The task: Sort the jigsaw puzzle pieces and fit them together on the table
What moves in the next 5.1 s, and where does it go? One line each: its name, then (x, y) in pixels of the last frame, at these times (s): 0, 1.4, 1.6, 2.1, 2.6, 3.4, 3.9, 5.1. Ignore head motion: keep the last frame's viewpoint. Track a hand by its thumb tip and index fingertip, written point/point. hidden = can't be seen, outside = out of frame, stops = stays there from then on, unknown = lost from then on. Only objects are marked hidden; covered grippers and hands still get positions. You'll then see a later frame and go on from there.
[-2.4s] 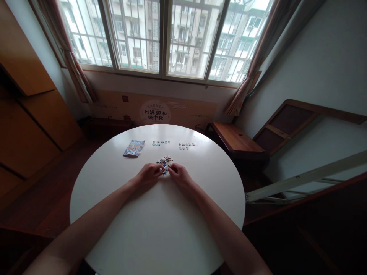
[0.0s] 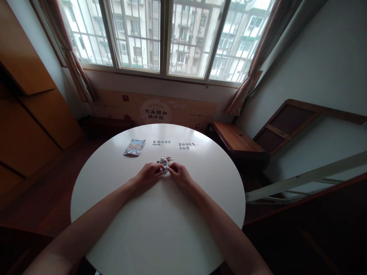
small blue jigsaw piece: hidden hidden (164, 167) (165, 165) (166, 164) (153, 156) (153, 159) (149, 161)
left hand: (163, 172)/(164, 172) (163, 170)/(164, 170) (163, 171)/(164, 170) (164, 171)/(165, 170) (164, 170)/(165, 171) (152, 158)/(151, 159) (151, 160)/(153, 159) (150, 161)/(151, 162)

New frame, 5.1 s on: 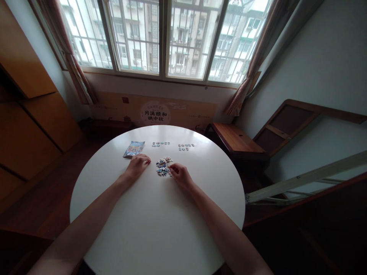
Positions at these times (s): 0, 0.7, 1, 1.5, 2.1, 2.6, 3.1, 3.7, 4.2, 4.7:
small blue jigsaw piece: (149, 163) hidden hidden hidden hidden hidden (163, 146) stops
left hand: (150, 162)/(151, 163) (149, 164)/(148, 166) (152, 164)/(151, 159) (160, 156)/(159, 156) (166, 152)/(164, 149) (167, 151)/(164, 147) (161, 161)/(156, 168) (161, 172)/(155, 179) stops

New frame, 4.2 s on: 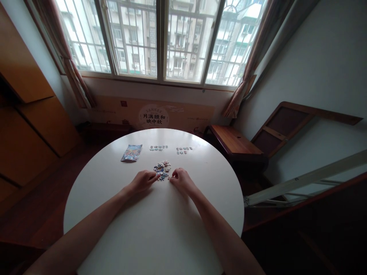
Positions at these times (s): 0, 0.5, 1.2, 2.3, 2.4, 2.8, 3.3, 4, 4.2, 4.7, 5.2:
left hand: (159, 176)/(152, 183) (160, 176)/(152, 182) (160, 180)/(162, 178) (161, 179)/(163, 177) (160, 177)/(162, 175) (160, 177)/(162, 175) (161, 176)/(162, 174) (160, 178)/(161, 178) stops
right hand: (170, 178)/(172, 178) (171, 178)/(172, 178) (165, 177)/(163, 177) stops

